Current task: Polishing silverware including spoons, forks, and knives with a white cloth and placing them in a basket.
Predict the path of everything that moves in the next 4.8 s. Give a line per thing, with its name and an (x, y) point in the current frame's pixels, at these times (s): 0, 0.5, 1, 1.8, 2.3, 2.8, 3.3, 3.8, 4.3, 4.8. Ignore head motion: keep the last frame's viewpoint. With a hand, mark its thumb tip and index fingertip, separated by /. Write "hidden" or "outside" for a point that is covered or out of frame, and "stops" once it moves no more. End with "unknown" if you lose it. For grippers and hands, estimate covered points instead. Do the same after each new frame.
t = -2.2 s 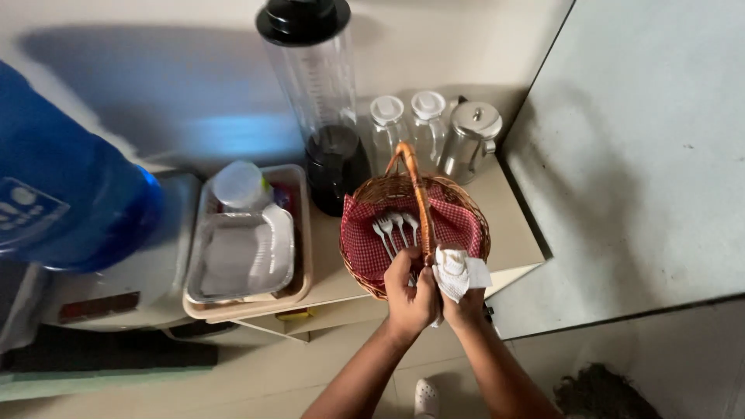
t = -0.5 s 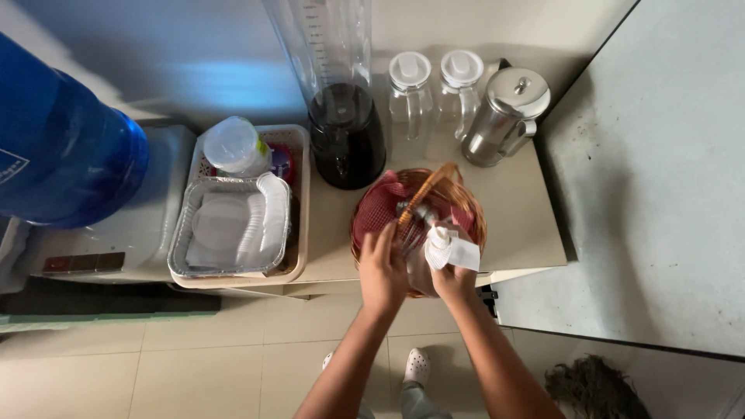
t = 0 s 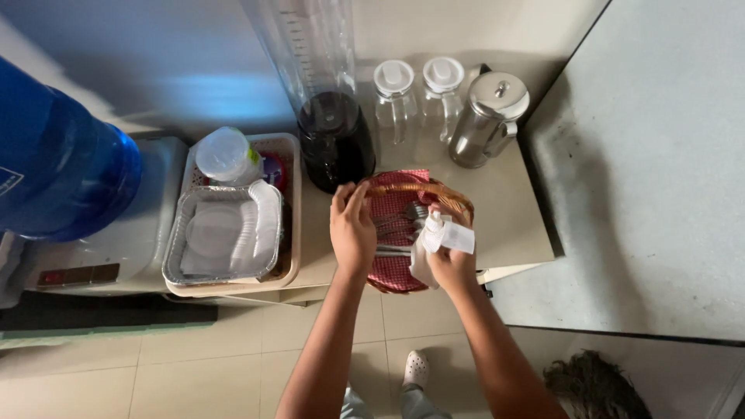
white cloth: (440, 241) (446, 239) (448, 250) (457, 242) (462, 239) (465, 233) (464, 237) (451, 236) (437, 238) (355, 260)
silver table knife: (393, 248) (360, 234) (401, 248) (401, 247) (416, 238) (430, 257) (460, 209) (456, 206) (411, 222) (343, 235)
silver table knife: (392, 254) (365, 267) stops
left hand: (364, 200)/(365, 183) (415, 254)/(414, 229) (404, 255)/(403, 242) (395, 249)/(400, 242) (410, 250)/(412, 235) (435, 271)/(440, 270) (433, 256)/(443, 265) (403, 237)/(414, 239) (413, 235)/(428, 231) (327, 280)/(337, 285)
right hand: (430, 230)/(432, 211) (437, 238)/(445, 208) (444, 251)/(453, 225) (456, 239)/(464, 221) (466, 237)/(469, 203) (467, 210)/(453, 209) (451, 229)/(443, 215) (437, 235)/(432, 222) (416, 243)/(413, 227) (337, 262)/(333, 245)

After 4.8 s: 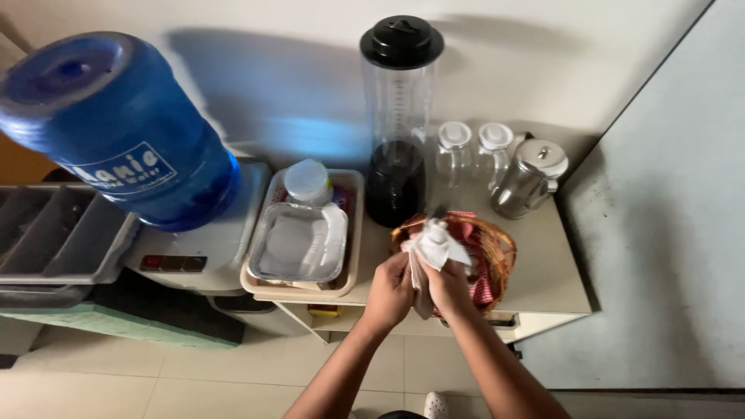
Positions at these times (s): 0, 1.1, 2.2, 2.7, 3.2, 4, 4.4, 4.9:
white cloth: (434, 253) (340, 260) (247, 260) (124, 323) (101, 318) (33, 236) (16, 211) (11, 199)
silver table knife: (432, 227) (337, 236) (216, 242) (59, 298) outside outside outside outside
left hand: (415, 262)/(421, 269) (320, 276)/(329, 292) (216, 268)/(223, 258) (34, 343)/(54, 326) (2, 338)/(29, 339) outside outside outside
right hand: (421, 252)/(417, 240) (327, 260)/(338, 240) (238, 265)/(237, 251) (119, 331)/(116, 328) (92, 317)/(88, 302) (18, 250)/(16, 239) (3, 216)/(4, 204) (1, 198)/(6, 188)

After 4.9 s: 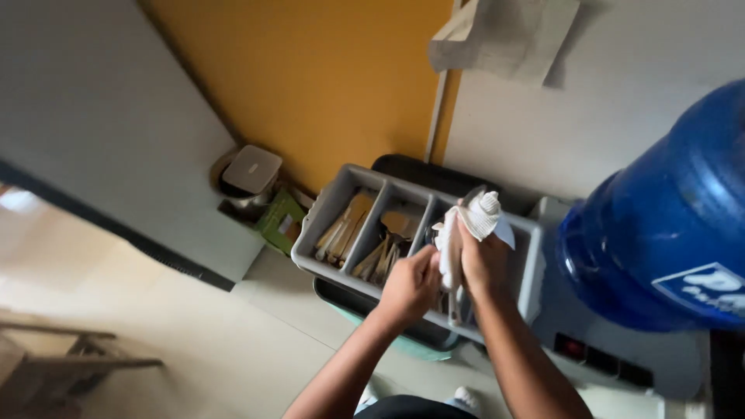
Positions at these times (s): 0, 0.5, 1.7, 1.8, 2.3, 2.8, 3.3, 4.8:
white cloth: (471, 226) (491, 234) (370, 253) (371, 256) (461, 338) outside outside outside
silver table knife: (456, 215) (449, 248) (349, 210) (351, 211) hidden hidden hidden hidden
left hand: (440, 257)/(438, 266) (446, 264)/(428, 269) (343, 236)/(354, 214) (345, 239)/(357, 215) (413, 316)/(436, 289) outside outside outside
right hand: (464, 222)/(464, 208) (485, 219)/(490, 208) (367, 243)/(375, 231) (367, 244)/(376, 235) (459, 327)/(485, 317) outside outside outside

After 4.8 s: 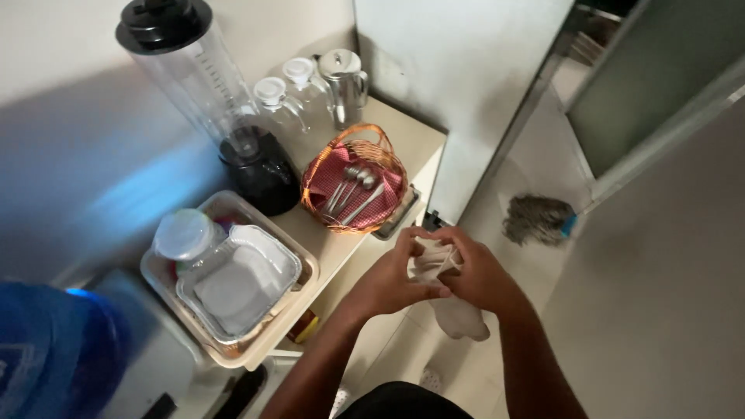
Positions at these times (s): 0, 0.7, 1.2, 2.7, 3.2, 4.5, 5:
white cloth: (442, 277) (441, 246) (444, 229) (463, 225) (464, 225) (434, 229) (439, 210)
left hand: (444, 291)/(429, 234) (422, 244)/(420, 235) (433, 254)/(431, 252) (386, 209)/(378, 206) (376, 202)/(372, 204) (422, 229)/(425, 215) (431, 222)/(414, 181)
right hand: (440, 280)/(431, 236) (444, 241)/(440, 215) (445, 217)/(447, 197) (528, 179)/(537, 188) (533, 181)/(535, 189) (459, 226)/(475, 184) (459, 203)/(456, 193)

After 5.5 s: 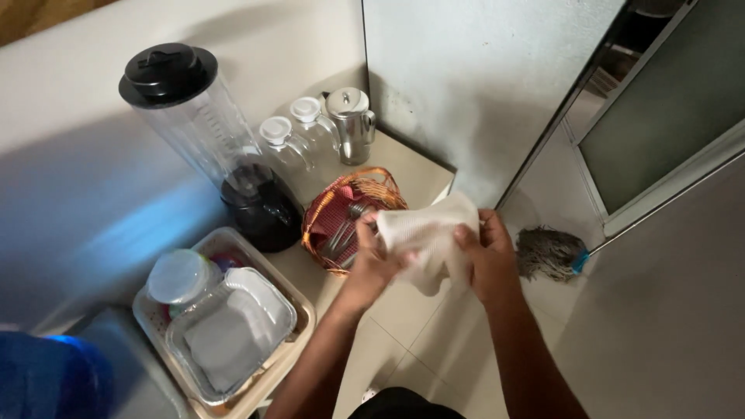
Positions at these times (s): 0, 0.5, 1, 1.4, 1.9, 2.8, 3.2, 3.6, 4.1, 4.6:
white cloth: (428, 239) (410, 226) (416, 218) (426, 191) (444, 175) (429, 207) (428, 202) (427, 197) (434, 179) (370, 192)
silver table knife: (367, 249) (367, 249) (367, 249) (367, 249) (367, 249) (367, 249) (367, 249) (382, 254) (375, 237) hidden
left hand: (413, 253)/(386, 213) (396, 244)/(388, 211) (383, 219)/(380, 199) (412, 183)/(408, 188) (449, 188)/(446, 181) (403, 228)/(383, 208) (398, 222)/(387, 213) (395, 250)/(392, 241) (385, 231)/(384, 220) (399, 198)/(383, 186)
right hand: (460, 227)/(464, 215) (434, 236)/(439, 205) (437, 210)/(442, 200) (433, 192)/(439, 190) (447, 200)/(432, 173) (423, 207)/(416, 192) (425, 199)/(420, 189) (423, 193)/(417, 186) (431, 176)/(427, 168) (411, 177)/(385, 179)

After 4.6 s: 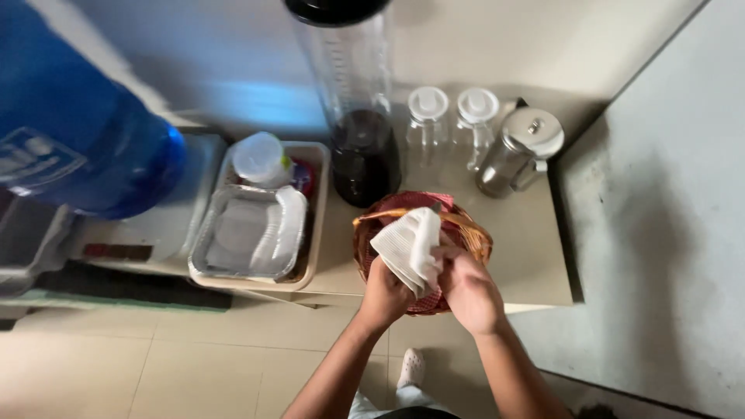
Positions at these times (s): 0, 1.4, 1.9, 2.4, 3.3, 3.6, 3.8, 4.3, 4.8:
white cloth: (410, 248) (222, 307) (180, 308) (181, 304) (75, 248) (20, 276) outside outside outside
silver table knife: hidden (213, 297) (122, 293) (69, 276) (86, 297) (22, 304) outside outside outside
left hand: (432, 277)/(429, 252) (140, 354)/(143, 351) (117, 330)/(142, 334) (67, 295)/(99, 290) (66, 302)/(92, 311) (38, 322)/(57, 335) outside/(12, 350) outside outside
right hand: (459, 275)/(436, 249) (222, 323)/(230, 304) (179, 320)/(180, 324) (197, 310)/(180, 299) (73, 250)/(73, 230) (21, 285)/(21, 282) outside outside outside

